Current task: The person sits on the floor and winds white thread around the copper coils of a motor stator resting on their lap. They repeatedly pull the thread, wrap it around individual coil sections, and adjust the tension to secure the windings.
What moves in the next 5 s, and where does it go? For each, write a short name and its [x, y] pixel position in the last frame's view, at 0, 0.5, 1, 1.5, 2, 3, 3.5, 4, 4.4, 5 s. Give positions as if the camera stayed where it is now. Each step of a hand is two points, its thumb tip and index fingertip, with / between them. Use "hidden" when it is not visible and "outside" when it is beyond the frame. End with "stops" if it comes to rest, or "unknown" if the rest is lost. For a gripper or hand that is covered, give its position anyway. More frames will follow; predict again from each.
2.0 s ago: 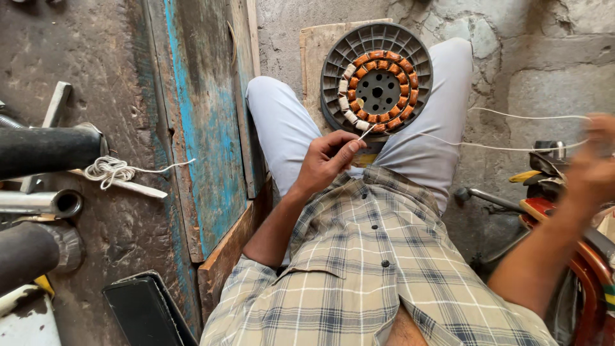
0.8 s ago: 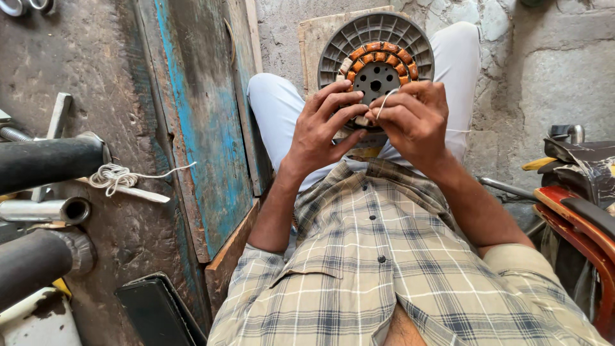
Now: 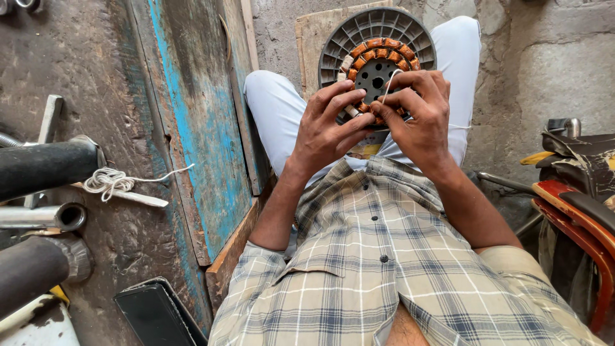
long white thread: [392, 79] [410, 97] [450, 126] [376, 141] [368, 170] [365, 184] [365, 178] [409, 155] [428, 140] [373, 172]
left hand: [371, 134]/[370, 118] [370, 134]/[368, 118] [374, 129]/[373, 113] [376, 128]/[373, 111] [385, 129]/[373, 113] [384, 128]/[385, 128] [384, 152]/[379, 145] [380, 165]/[366, 166] [362, 166]/[355, 166] [368, 189]/[371, 177]
right hand: [375, 108]/[386, 103] [429, 152]/[426, 143] [479, 124]/[498, 99] [366, 157]/[373, 154] [357, 194]/[360, 180] [359, 198]/[361, 195] [367, 200]/[366, 191] [445, 150]/[446, 143] [519, 108]/[522, 111] [388, 170]/[389, 161]

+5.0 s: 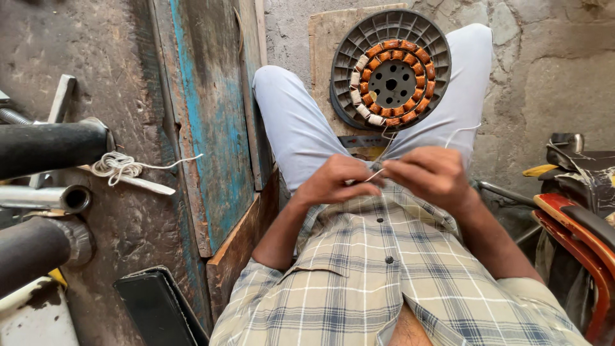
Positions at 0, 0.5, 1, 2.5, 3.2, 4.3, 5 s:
long white thread: [377, 174] [415, 126] [388, 121] [320, 111] [315, 114] [310, 110] [311, 99]
left hand: [370, 191]/[375, 180] [371, 166]/[365, 135] [245, 118]/[244, 107] [368, 156]/[363, 136] [374, 162]/[370, 150] [370, 156]/[368, 130] [375, 154]/[373, 145]
right hand: [392, 173]/[394, 164] [422, 163]/[429, 156] [541, 123]/[545, 119] [385, 156]/[390, 148] [393, 154]/[399, 144] [388, 151]/[394, 143] [392, 149]/[396, 138]

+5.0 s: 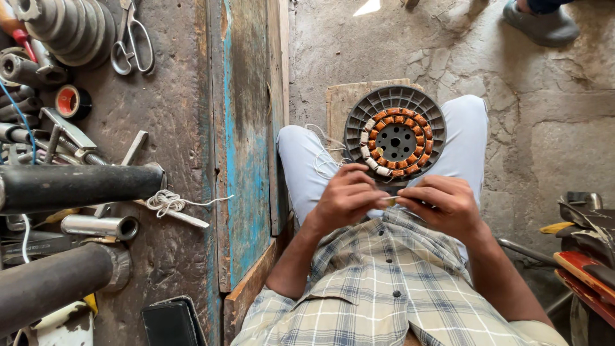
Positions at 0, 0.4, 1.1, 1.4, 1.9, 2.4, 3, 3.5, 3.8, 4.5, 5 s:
long white thread: [327, 154] [344, 166] [331, 162] stops
left hand: [387, 205]/[384, 196] [345, 170]/[339, 154] [393, 216]/[396, 190] [379, 199]/[380, 188] [384, 194]/[383, 185] [391, 205]/[391, 195] [407, 221]/[407, 205] [388, 208]/[386, 202] [373, 198]/[370, 195] [381, 204]/[382, 194] [382, 195]/[380, 191]
right hand: [402, 200]/[406, 191] [414, 189]/[418, 183] [397, 209]/[398, 199] [394, 198]/[390, 187] [608, 277]/outside [400, 194]/[383, 175] [441, 168]/[441, 155] [407, 193]/[408, 183] [448, 185]/[458, 162] [421, 198]/[424, 188] [441, 183]/[452, 183]

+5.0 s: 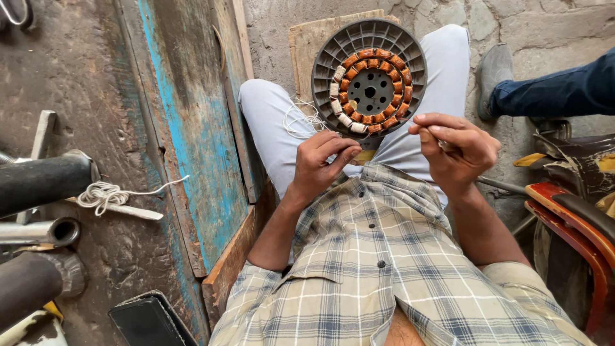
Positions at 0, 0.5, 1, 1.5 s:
right hand: [420, 131]/[431, 129] [410, 130]/[427, 134] [407, 106]/[418, 100] [402, 85]/[405, 78]

